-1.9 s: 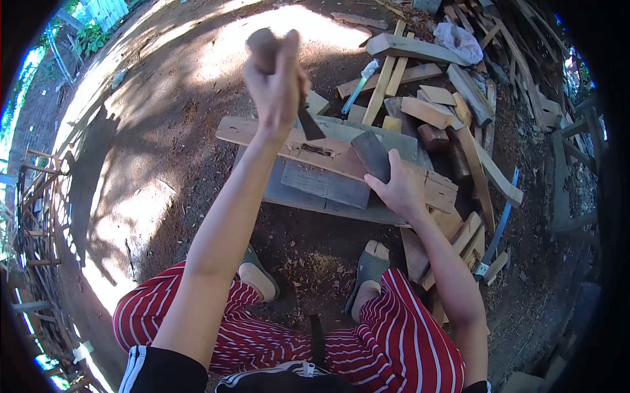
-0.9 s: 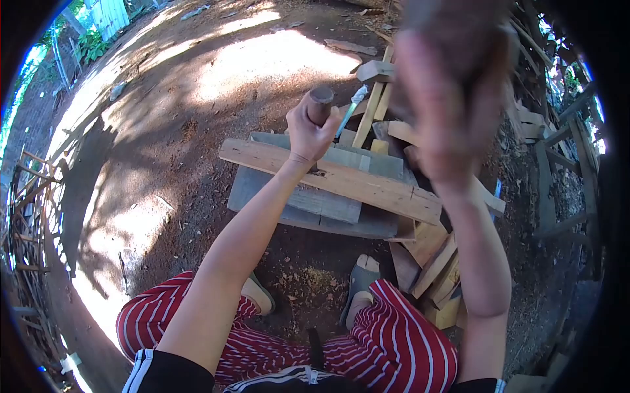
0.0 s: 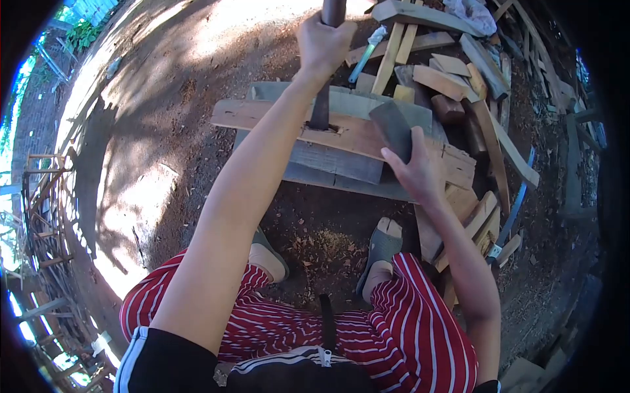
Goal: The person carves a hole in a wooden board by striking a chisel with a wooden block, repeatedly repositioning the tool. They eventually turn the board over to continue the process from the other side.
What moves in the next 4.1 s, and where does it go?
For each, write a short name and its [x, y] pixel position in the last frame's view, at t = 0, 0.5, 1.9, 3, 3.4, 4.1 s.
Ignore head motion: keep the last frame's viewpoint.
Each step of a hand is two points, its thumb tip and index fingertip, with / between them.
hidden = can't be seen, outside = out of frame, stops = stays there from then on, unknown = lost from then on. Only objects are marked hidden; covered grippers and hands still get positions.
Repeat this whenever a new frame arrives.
wood-handled chisel: [326, 61] [322, 57] [298, 67] [314, 59] [308, 67] [318, 80]
dark wooden mallet block: [396, 134] [381, 142] [380, 142] [379, 141] [383, 140] outside
long wooden board with carved hole: [345, 135] [347, 128] [351, 132] [346, 132] [347, 132] [339, 204]
left hand: [349, 28]/[339, 36] [353, 22]/[343, 31] [317, 20]/[294, 24] [340, 26]/[314, 21] [332, 41]/[309, 35] [343, 80]/[322, 65]
right hand: [386, 153]/[410, 142] [380, 161]/[401, 145] [378, 163]/[398, 142] [378, 161]/[398, 143] [379, 159]/[401, 142] [253, 69]/outside

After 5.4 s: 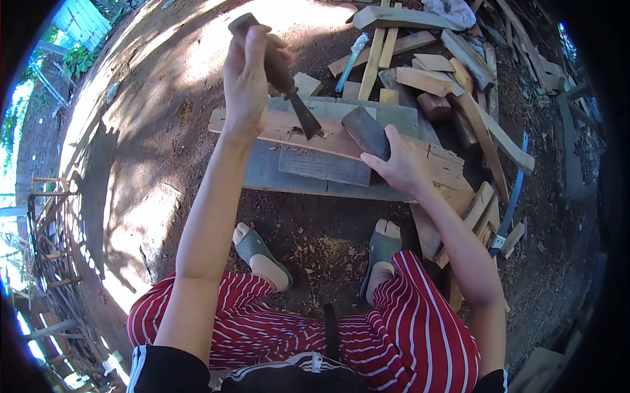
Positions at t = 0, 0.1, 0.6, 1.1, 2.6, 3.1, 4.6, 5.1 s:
wood-handled chisel: [279, 77] [277, 73] [286, 81] [290, 82] [321, 69] [319, 73] [266, 92] [282, 71]
dark wooden mallet block: [369, 137] [369, 136] [369, 136] [368, 136] [353, 134] [352, 142] stops
left hand: [255, 29]/[272, 34] [244, 21]/[271, 31] [254, 32]/[292, 61] [287, 58]/[304, 75] [353, 31]/[344, 39] [360, 50]/[340, 54] [241, 34]/[241, 46] [254, 26]/[280, 39]
right hand: [366, 157]/[388, 137] [367, 158]/[387, 137] [367, 156]/[388, 137] [365, 156]/[387, 134] [354, 156]/[371, 134] [351, 165]/[370, 144] stops

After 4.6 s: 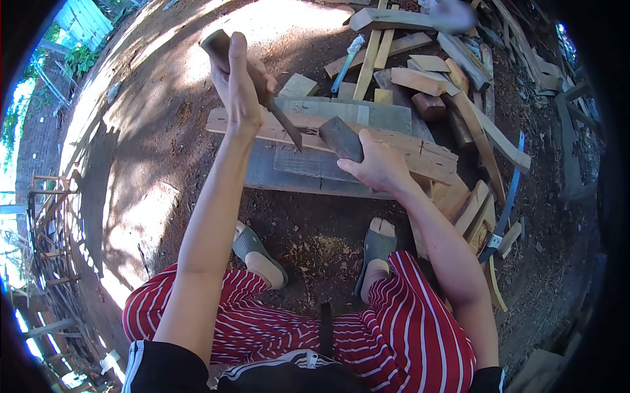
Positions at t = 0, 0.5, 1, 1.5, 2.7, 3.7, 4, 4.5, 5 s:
wood-handled chisel: [259, 90] [273, 70] [272, 77] [294, 68] [236, 88] [270, 75] [277, 67] [280, 74] [288, 81]
dark wooden mallet block: [344, 141] [344, 142] [344, 142] outside [362, 132] [364, 131] [364, 131] [366, 131] outside
long wooden board with carved hole: [328, 138] [326, 136] [324, 137] [311, 137] [327, 134] [329, 134] [325, 134] [324, 135] [321, 138]
left hand: [235, 36]/[236, 47] [246, 28]/[272, 40] [269, 46]/[274, 54] [310, 53]/[294, 51] [201, 50]/[209, 64] [281, 43]/[279, 57] [295, 44]/[285, 52] [300, 57]/[288, 54] [306, 77]/[296, 72]
right hand: [344, 164]/[364, 146] [345, 163]/[365, 144] [344, 165]/[365, 147] outside [359, 152]/[379, 131] [362, 150]/[382, 130] [360, 150]/[382, 130] [360, 148]/[383, 131] outside

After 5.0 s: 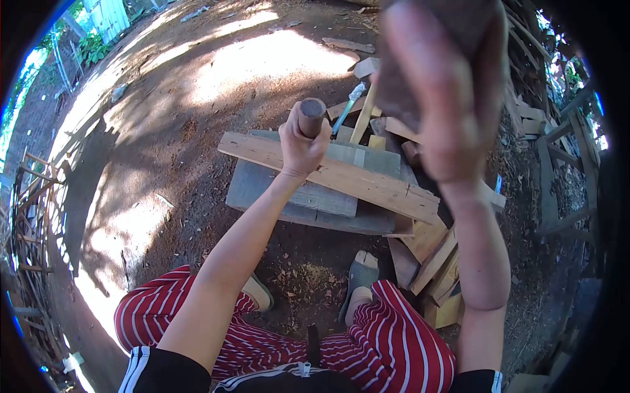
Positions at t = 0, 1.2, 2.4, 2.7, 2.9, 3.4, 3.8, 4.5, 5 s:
wood-handled chisel: [311, 122] [302, 118] [308, 120] [300, 122] [302, 122] [300, 130] [288, 129] [308, 131] [300, 128]
dark wooden mallet block: [438, 54] [372, 169] [366, 173] [365, 173] [364, 172] [364, 173] [364, 171] [362, 171] [343, 114]
long wooden board with carved hole: [332, 174] [336, 176] [327, 173] [332, 172] [331, 170] [332, 170] [330, 173] [329, 172] [351, 174]
left hand: [326, 121]/[319, 116] [317, 100]/[309, 103] [294, 65]/[317, 81] [265, 96]/[302, 100] [314, 112]/[314, 112] [321, 128]/[316, 128] [308, 117]/[305, 119] [329, 125]/[322, 128] [326, 123]/[313, 124]
right hand: [369, 59]/[381, 8] [365, 182]/[382, 173] [359, 187]/[378, 173] [360, 186]/[378, 173] [358, 185]/[374, 177] [358, 187]/[375, 179] [358, 187]/[376, 176] [356, 188]/[374, 173] [341, 141]/[364, 106]

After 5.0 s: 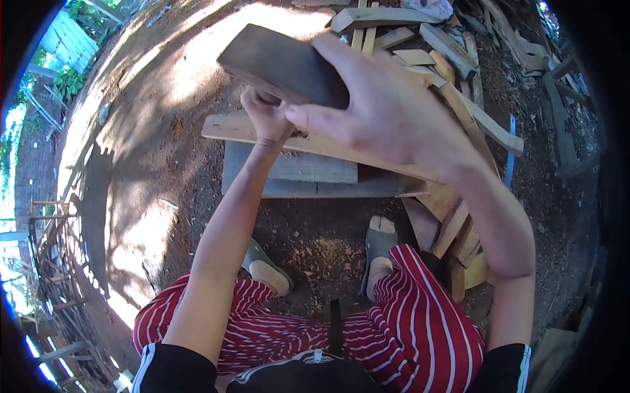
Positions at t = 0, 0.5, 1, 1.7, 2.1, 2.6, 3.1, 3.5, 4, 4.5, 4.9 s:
wood-handled chisel: [270, 99] [280, 77] [289, 81] [227, 119] [240, 102] [258, 92] [278, 78] [270, 83] [271, 84] [272, 86] [274, 80]
dark wooden mallet block: [290, 71] [351, 86] [351, 134] [347, 140] stops
left hand: [298, 86]/[284, 91] [294, 54]/[289, 64] [305, 46]/[297, 55] [204, 104]/[195, 97] [239, 64]/[219, 70] [266, 59]/[250, 55] [291, 54]/[282, 51] [279, 54]/[271, 54] [281, 54]/[273, 54] [281, 56]/[273, 56] [290, 49]/[272, 50]
right hand: [295, 106]/[319, 54] [341, 104]/[354, 82] [351, 155]/[370, 136] [349, 161]/[366, 138] stops

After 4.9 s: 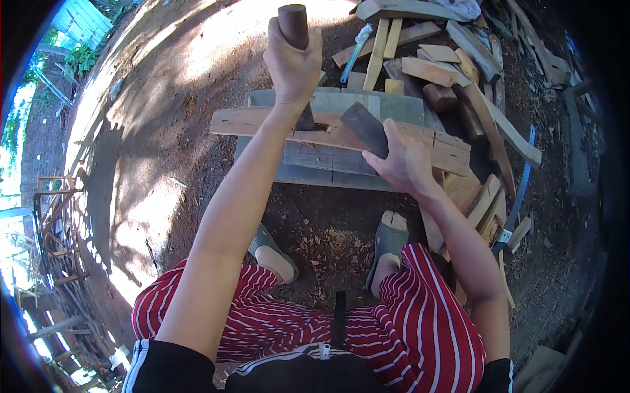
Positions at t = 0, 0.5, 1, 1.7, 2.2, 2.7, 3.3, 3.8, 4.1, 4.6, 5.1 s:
wood-handled chisel: [298, 61] [304, 56] [270, 68] [279, 77] [243, 108] [240, 106] [277, 78] [267, 100] [268, 101] [291, 86] [294, 74]
dark wooden mallet block: [367, 131] outside [256, 17] [315, 23] [377, 125] [377, 126] [376, 127] [375, 127] [376, 128] [393, 94] [391, 11]
left hand: [318, 30]/[298, 30] [321, 43]/[299, 39] [288, 52]/[270, 43] [299, 56]/[281, 53] [226, 73]/[213, 80] [195, 74]/[200, 83] [232, 32]/[261, 42] [272, 83]/[285, 81] [275, 91]/[286, 82] [319, 73]/[306, 75] [317, 59]/[301, 61]
right hand: [369, 153]/[388, 129] [356, 18]/outside [252, 39]/[280, 12] [315, 65]/[344, 24] [373, 147]/[395, 126] [372, 148]/[393, 125] [373, 150]/[394, 128] [372, 150]/[394, 127] [372, 149]/[394, 129] [381, 104]/[395, 82] [294, 83]/[330, 39]

